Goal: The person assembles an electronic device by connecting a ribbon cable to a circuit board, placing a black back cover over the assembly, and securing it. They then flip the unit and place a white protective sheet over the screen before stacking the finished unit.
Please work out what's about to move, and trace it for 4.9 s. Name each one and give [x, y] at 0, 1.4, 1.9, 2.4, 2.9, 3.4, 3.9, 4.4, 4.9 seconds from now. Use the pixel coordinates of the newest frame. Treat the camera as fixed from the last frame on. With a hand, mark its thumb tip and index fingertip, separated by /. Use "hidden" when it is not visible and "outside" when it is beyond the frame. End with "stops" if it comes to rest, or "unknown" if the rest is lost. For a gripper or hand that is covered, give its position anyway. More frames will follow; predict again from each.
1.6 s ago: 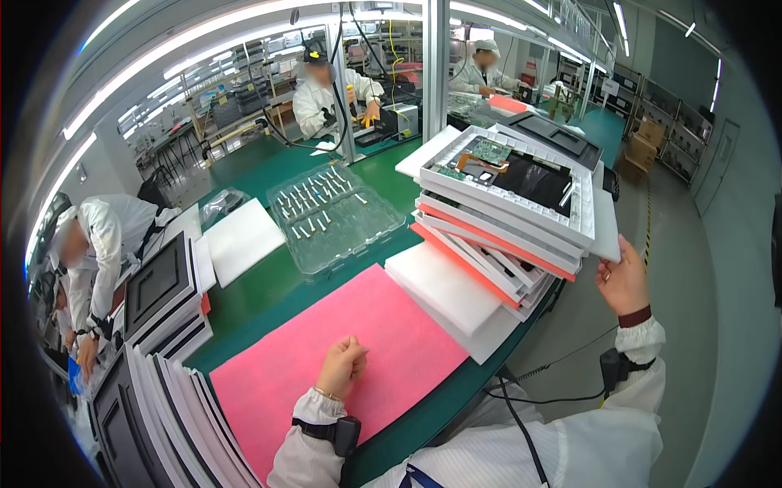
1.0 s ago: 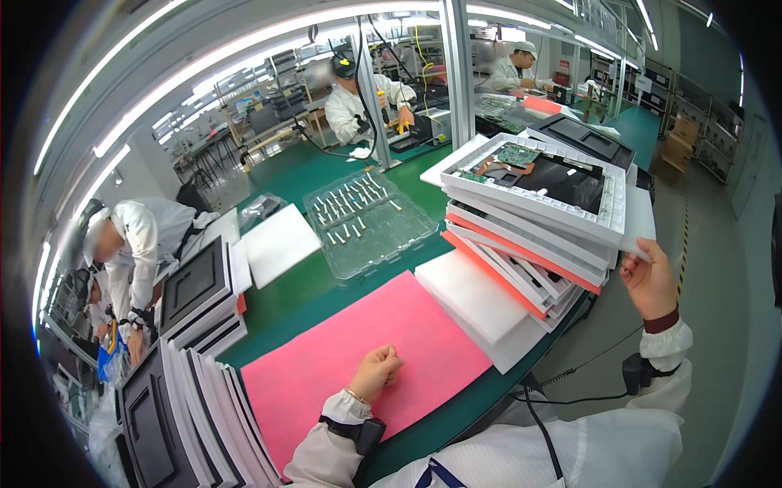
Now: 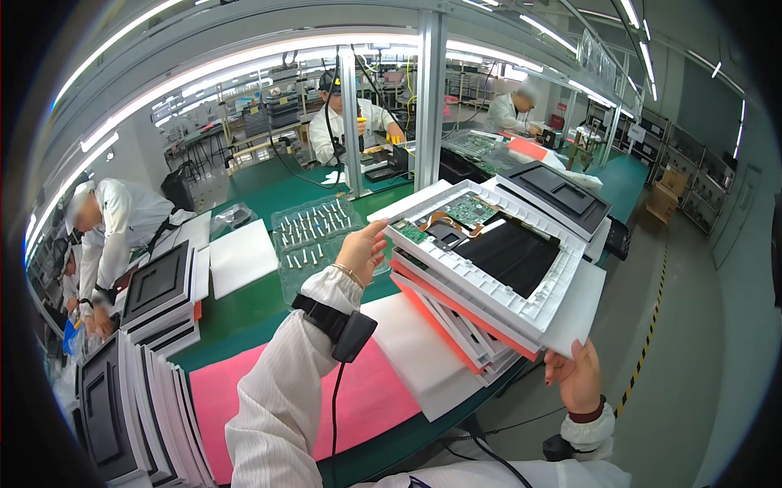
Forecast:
white display housing with circuit boards: [485, 248] [370, 320] [295, 400] [307, 393] [300, 398] [300, 401] [307, 394] [298, 394] [298, 394]
white foam sheet: [577, 307] [244, 362] [213, 437] [224, 423] [219, 426] [219, 424] [225, 422] stops
left hand: [385, 218]/[382, 225] [275, 424]/[263, 380] [250, 477]/[240, 454] [257, 460]/[246, 442] [250, 466]/[235, 450] [248, 468]/[232, 453] [259, 462]/[237, 451] [318, 482]/[310, 480] [398, 469]/[396, 473]
right hand: [580, 338]/[563, 333] [533, 361]/[521, 326] [394, 410]/[393, 388] [400, 409]/[404, 390] [416, 381]/[415, 361] [420, 377]/[415, 358] [421, 375]/[421, 356] [447, 384]/[445, 374] [375, 349]/[378, 352]

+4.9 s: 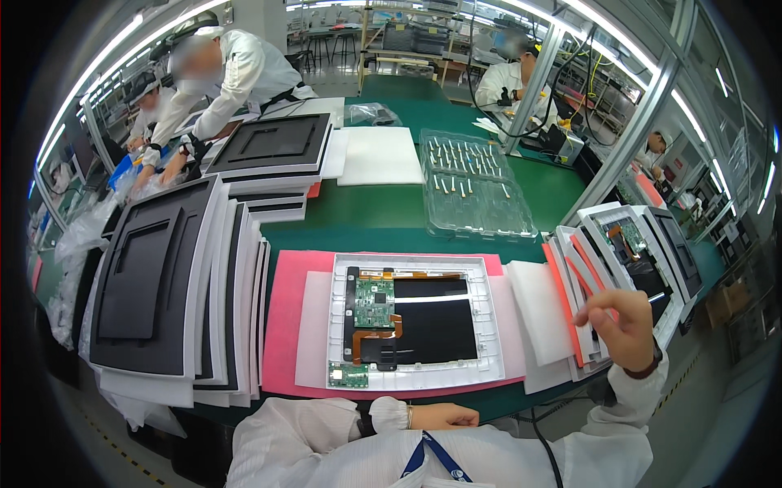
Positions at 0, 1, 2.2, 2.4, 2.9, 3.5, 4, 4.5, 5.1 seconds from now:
short white ribbon cable with blue tips: [469, 187] [469, 187] [479, 191] [480, 189] [439, 261] [474, 394] [455, 407] [454, 402] [447, 401]
left hand: [476, 431]/[467, 433] [473, 414]/[468, 419] [472, 412]/[468, 416] [475, 412]/[472, 416] [476, 409]/[473, 414] [459, 409]/[470, 397] [457, 417]/[466, 411] [452, 408]/[457, 409] [452, 410]/[450, 412]
right hand: [591, 314]/[586, 317] [494, 173]/[491, 173] [481, 194]/[486, 196] [482, 193]/[487, 196] [449, 273]/[452, 283] [480, 403]/[477, 409] [463, 410]/[464, 417] [465, 410]/[455, 412] [456, 406]/[458, 401]

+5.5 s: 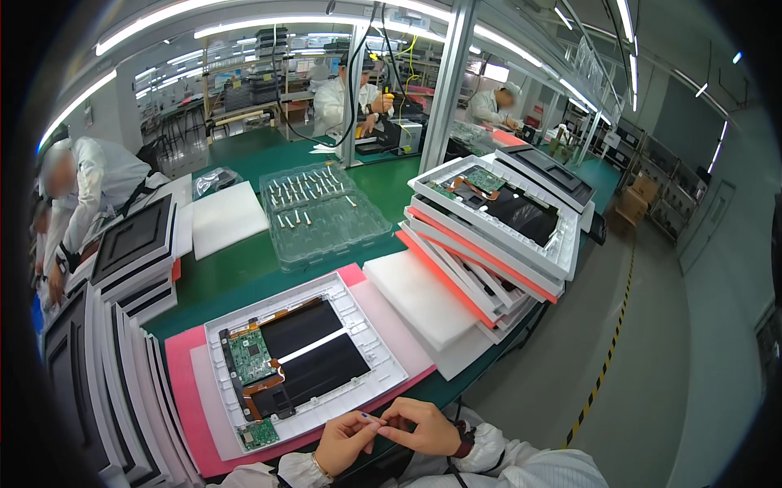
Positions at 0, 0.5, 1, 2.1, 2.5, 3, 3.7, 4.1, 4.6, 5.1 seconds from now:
white display housing with circuit boards: [299, 357] [299, 357] [299, 357] [311, 356] [307, 360] [303, 361] [295, 355] [298, 358] [297, 362] [282, 346]
white foam sheet: [211, 401] [211, 401] [211, 401] [211, 401] [211, 401] [211, 401] [244, 439] [276, 454] [310, 462] [314, 462]
short white ribbon cable with blue tips: [374, 418] [369, 421] [426, 377] [426, 344] [425, 345] [414, 367] [395, 309] [392, 273] [369, 255] [291, 354]
left hand: [375, 426]/[379, 426] [370, 429]/[373, 426] [311, 396]/[307, 362] [231, 329]/[227, 317] [214, 325]/[219, 320] [215, 325]/[217, 317] [219, 334]/[206, 319] [217, 341]/[207, 355] [229, 364]/[219, 381] [296, 372]/[291, 351]
right hand: [382, 428]/[385, 420] [381, 429]/[383, 423] [433, 392]/[432, 389] [424, 363]/[420, 365] [425, 362]/[421, 368] [411, 382]/[408, 387] [401, 322]/[389, 317] [397, 282]/[386, 280] [373, 264]/[366, 266] [305, 361]/[301, 368]

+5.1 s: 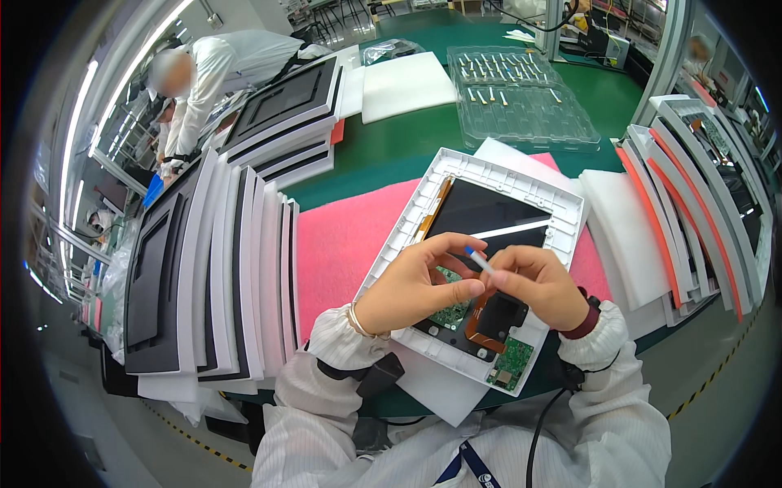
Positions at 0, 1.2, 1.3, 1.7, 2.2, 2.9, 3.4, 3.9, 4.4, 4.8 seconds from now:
short white ribbon cable with blue tips: [480, 260] [468, 282] [468, 282] [473, 284] [474, 277] [474, 275] [476, 275] [490, 271] [501, 305] [502, 307]
left hand: [484, 288]/[480, 255] [456, 292]/[463, 279] [456, 292]/[463, 279] [461, 289]/[466, 278] [463, 284]/[469, 271] [465, 281]/[467, 268] [471, 280]/[473, 268] [463, 298]/[472, 246] [456, 326]/[468, 289] [451, 324]/[468, 295]
right hand: [497, 275]/[487, 280] [481, 287]/[475, 295] [481, 286]/[475, 294] [480, 292]/[482, 272] [483, 287]/[488, 278] [488, 282]/[488, 277] [488, 284]/[488, 274] [501, 278]/[502, 271] [514, 315]/[513, 305] [515, 319]/[513, 308]

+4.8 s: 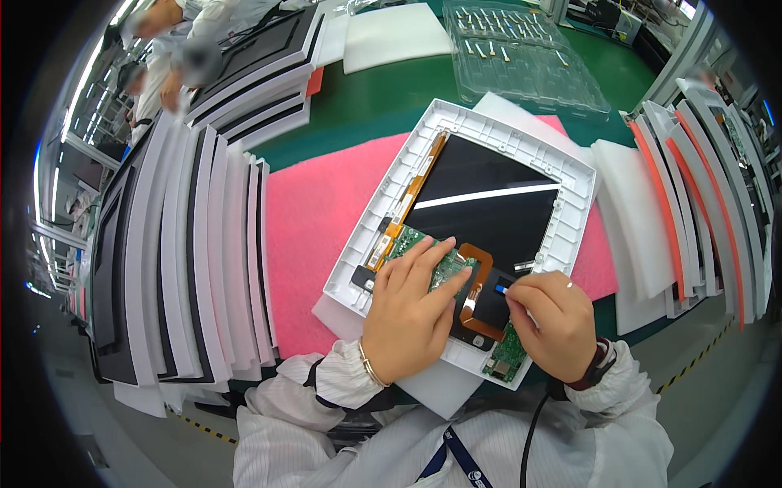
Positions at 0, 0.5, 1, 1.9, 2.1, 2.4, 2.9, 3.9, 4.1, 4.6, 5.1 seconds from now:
short white ribbon cable with blue tips: [503, 290] [485, 277] [480, 276] [479, 273] stops
left hand: [444, 305]/[464, 274] [443, 307]/[469, 271] [443, 301]/[456, 263] [442, 302]/[455, 258] unknown
right hand: [517, 304]/[517, 293] [501, 289]/[500, 280] [498, 286]/[493, 278] [499, 290]/[492, 276] [499, 290]/[492, 275] [498, 292]/[490, 277] [496, 288]/[490, 274] [495, 282]/[489, 272] [493, 279]/[489, 270] stops

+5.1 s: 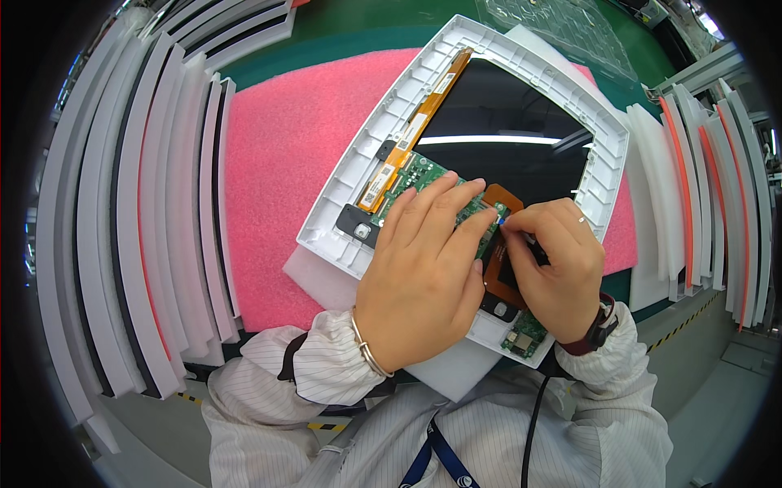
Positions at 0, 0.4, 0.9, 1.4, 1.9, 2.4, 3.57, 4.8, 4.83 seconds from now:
short white ribbon cable with blue tips: [502, 222] [503, 223] [510, 228] [523, 238] stops
left hand: [464, 265]/[488, 215] [467, 266]/[491, 216] [473, 269]/[493, 222] [470, 270]/[492, 224] [465, 267]/[483, 225] [455, 268]/[471, 224] [457, 270]/[475, 224] [285, 418]/[250, 394] [262, 423]/[231, 401]
right hand: [516, 232]/[519, 224] [516, 232]/[519, 224] [518, 228]/[524, 221] [589, 272]/[599, 261] [574, 305]/[595, 288] [572, 304]/[586, 294] [576, 306]/[586, 298] [593, 299]/[594, 290] [592, 298]/[594, 290]

